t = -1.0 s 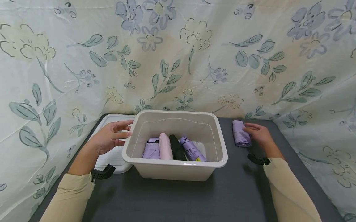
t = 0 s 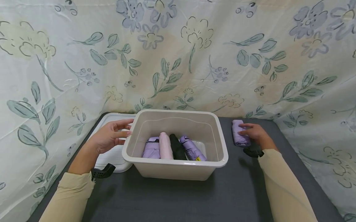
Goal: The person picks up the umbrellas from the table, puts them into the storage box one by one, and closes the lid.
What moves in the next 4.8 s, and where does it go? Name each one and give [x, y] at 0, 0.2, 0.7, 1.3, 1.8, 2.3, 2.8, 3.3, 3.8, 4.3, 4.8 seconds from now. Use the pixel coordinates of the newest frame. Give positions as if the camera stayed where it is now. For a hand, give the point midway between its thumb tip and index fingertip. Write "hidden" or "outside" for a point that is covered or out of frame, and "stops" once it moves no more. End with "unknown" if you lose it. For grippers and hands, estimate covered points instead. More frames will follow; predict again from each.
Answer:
right hand: [242, 129] [241, 129] [240, 129] [240, 130] [240, 130] [241, 130] [240, 130] [240, 130] [241, 129] [239, 131] [235, 129]

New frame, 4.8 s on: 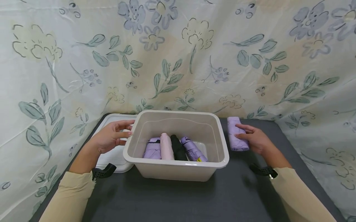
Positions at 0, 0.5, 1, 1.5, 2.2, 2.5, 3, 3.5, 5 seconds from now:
lavender folded umbrella: [237, 134] [237, 131] [235, 127] [222, 129] [204, 132] [200, 136] [197, 138] [197, 143] [198, 147]
right hand: [235, 129] [236, 124] [234, 119] [220, 120] [201, 125] [196, 130] [193, 132] [193, 138] [198, 142]

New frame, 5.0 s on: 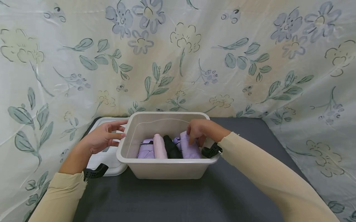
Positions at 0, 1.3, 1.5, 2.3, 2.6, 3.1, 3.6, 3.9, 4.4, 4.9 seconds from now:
left hand: [128, 128] [119, 135] [118, 135] [111, 137] [109, 137] [109, 136] [110, 138] stops
right hand: [189, 141] [203, 129] [206, 128] [210, 145] [210, 157] [208, 164] stops

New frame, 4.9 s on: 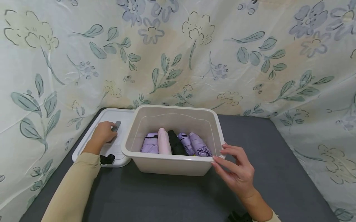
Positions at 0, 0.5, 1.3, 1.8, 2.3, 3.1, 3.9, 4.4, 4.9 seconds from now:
white box lid with gray handle: [111, 134] [109, 132] [104, 123] [106, 117] [115, 109] [152, 113] [174, 122] [177, 127] [176, 129]
left hand: [115, 130] [114, 129] [105, 118] [105, 112] [114, 104] [153, 109] [175, 121] [179, 125] [179, 128]
right hand: [216, 163] [216, 161] [217, 162] [217, 162] [216, 161] [218, 163] [224, 163] [222, 157] [218, 159]

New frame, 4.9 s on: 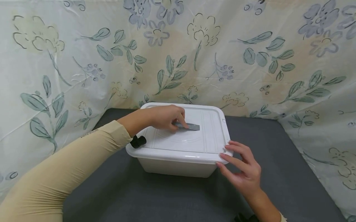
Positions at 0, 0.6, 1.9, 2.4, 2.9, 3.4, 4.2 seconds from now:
left hand: [184, 130] [183, 130] [153, 119] [152, 118] unknown

